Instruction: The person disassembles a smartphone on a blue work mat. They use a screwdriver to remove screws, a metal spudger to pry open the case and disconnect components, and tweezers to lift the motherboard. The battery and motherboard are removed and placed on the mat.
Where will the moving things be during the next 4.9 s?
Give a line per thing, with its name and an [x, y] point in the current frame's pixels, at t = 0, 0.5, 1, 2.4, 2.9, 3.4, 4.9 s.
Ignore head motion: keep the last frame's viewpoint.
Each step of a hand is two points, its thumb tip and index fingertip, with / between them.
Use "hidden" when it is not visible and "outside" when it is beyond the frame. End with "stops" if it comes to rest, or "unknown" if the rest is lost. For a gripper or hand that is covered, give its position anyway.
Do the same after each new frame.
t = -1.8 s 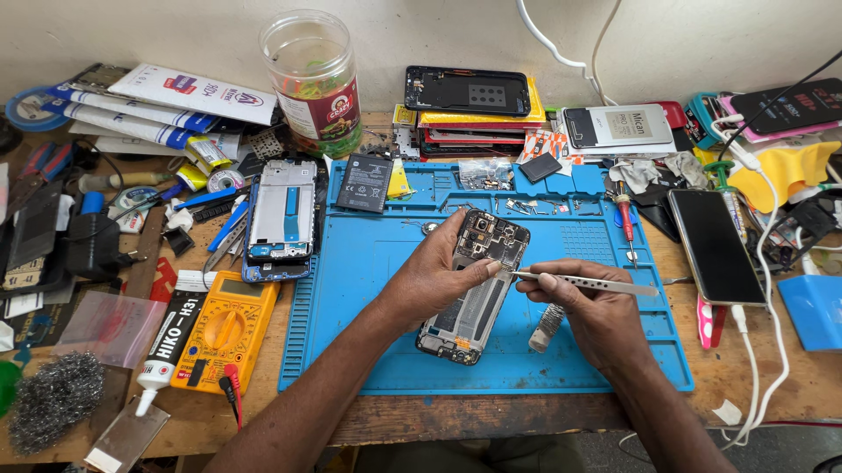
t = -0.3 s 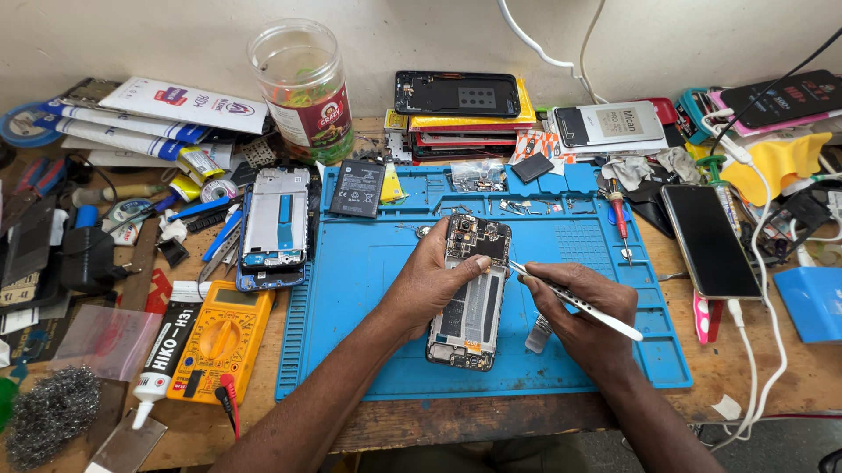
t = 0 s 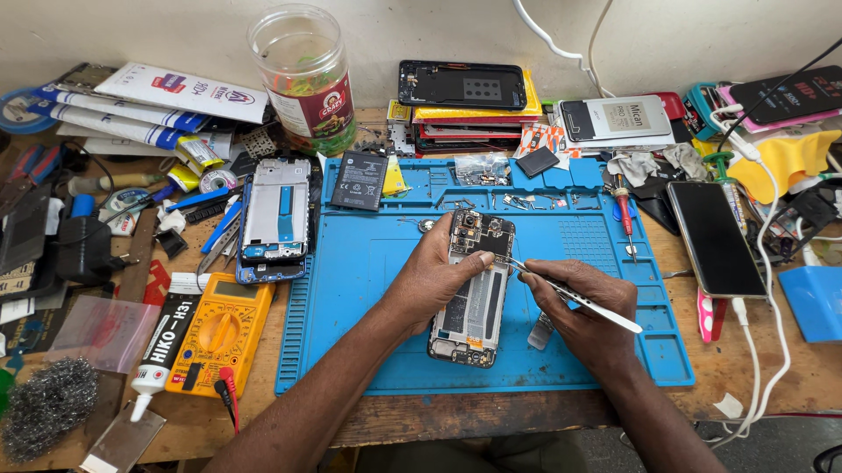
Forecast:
opened smartphone chassis with orange flex cable: [472, 290] [472, 294] [475, 290] [487, 300] [448, 252] [464, 264] [459, 281]
metal tweezers: [575, 297] [572, 296] [574, 299] [586, 271] [659, 289] [608, 253] [545, 246]
phone motherboard: [482, 239] [484, 244] [482, 236] [504, 238] [575, 264] [547, 261] hidden
left hand: [490, 256]/[484, 231] [493, 262]/[486, 236] [491, 256]/[487, 235] [502, 276]/[493, 237] [404, 190]/[461, 195] [419, 200]/[479, 204] [419, 213]/[474, 202]
right hand: [529, 282]/[531, 264] [525, 283]/[524, 265] [527, 282]/[529, 260] [541, 246]/[539, 236] [607, 267]/[608, 255] [573, 257]/[571, 248] [504, 231]/[509, 206]

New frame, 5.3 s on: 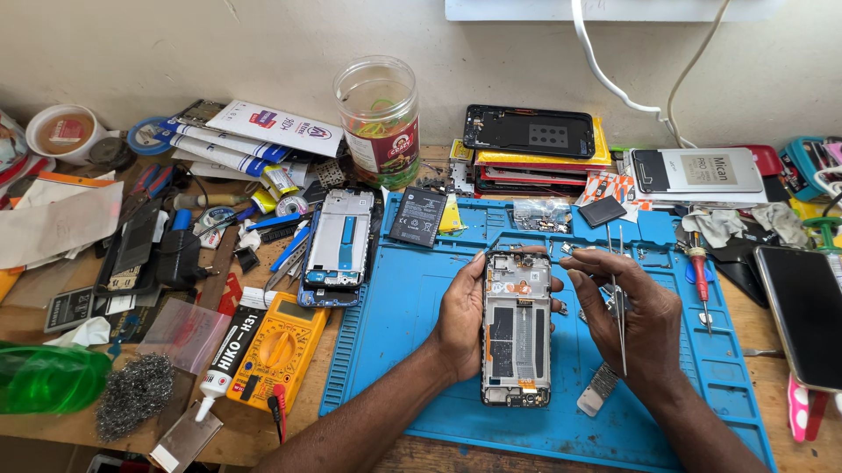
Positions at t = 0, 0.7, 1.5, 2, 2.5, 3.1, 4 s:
opened smartphone chassis with orange flex cable: [517, 328] [475, 289] [496, 329] [494, 287] [505, 288] [523, 290] [551, 266]
metal tweezers: [618, 301] [667, 278] [560, 330] [563, 302] [573, 302] [594, 302] [625, 293]
white phone frame with blue strip: [339, 238] [339, 238] [339, 238] [337, 219] [381, 364] [469, 393] [469, 394]
left hand: [480, 254]/[543, 253] [421, 229]/[477, 211] [368, 208]/[319, 152] [353, 241]/[304, 188] [400, 403]/[352, 326] [425, 397]/[406, 344] [431, 420]/[471, 326]
right hand: [573, 281]/[581, 255] [621, 243]/[638, 226] [527, 384]/[511, 283] [515, 348]/[523, 245] [525, 350]/[538, 254] [548, 354]/[552, 260] [570, 333]/[594, 239]

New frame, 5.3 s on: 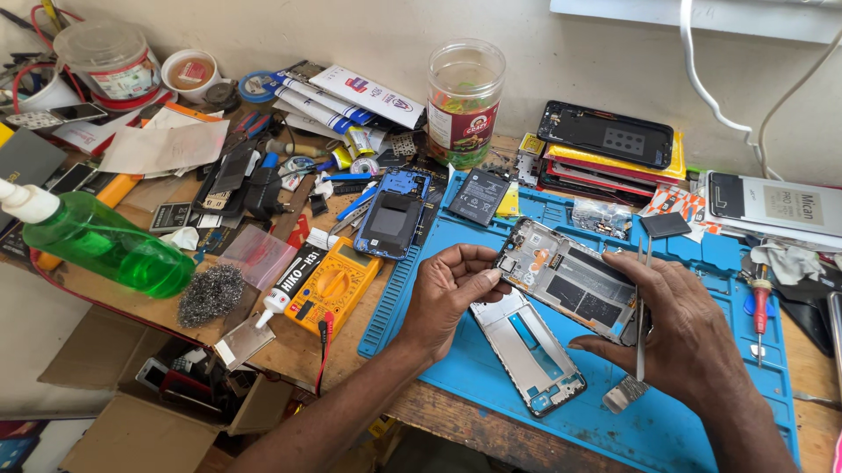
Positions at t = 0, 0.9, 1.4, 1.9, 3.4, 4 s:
opened smartphone chassis with orange flex cable: [571, 281] [566, 280] [617, 249] [608, 243] [594, 271] [583, 272]
metal tweezers: [642, 309] [635, 312] [684, 289] [674, 293] [662, 300] [651, 298]
left hand: [496, 274]/[499, 262] [497, 271]/[499, 258] [463, 303]/[474, 285] [459, 308]/[470, 303] [461, 323]/[464, 297] [457, 273]/[462, 248]
right hand: [579, 347]/[614, 253] [579, 344]/[607, 255] [599, 313]/[666, 243] [598, 309]/[663, 226] [599, 335]/[638, 246] [592, 335]/[624, 244]

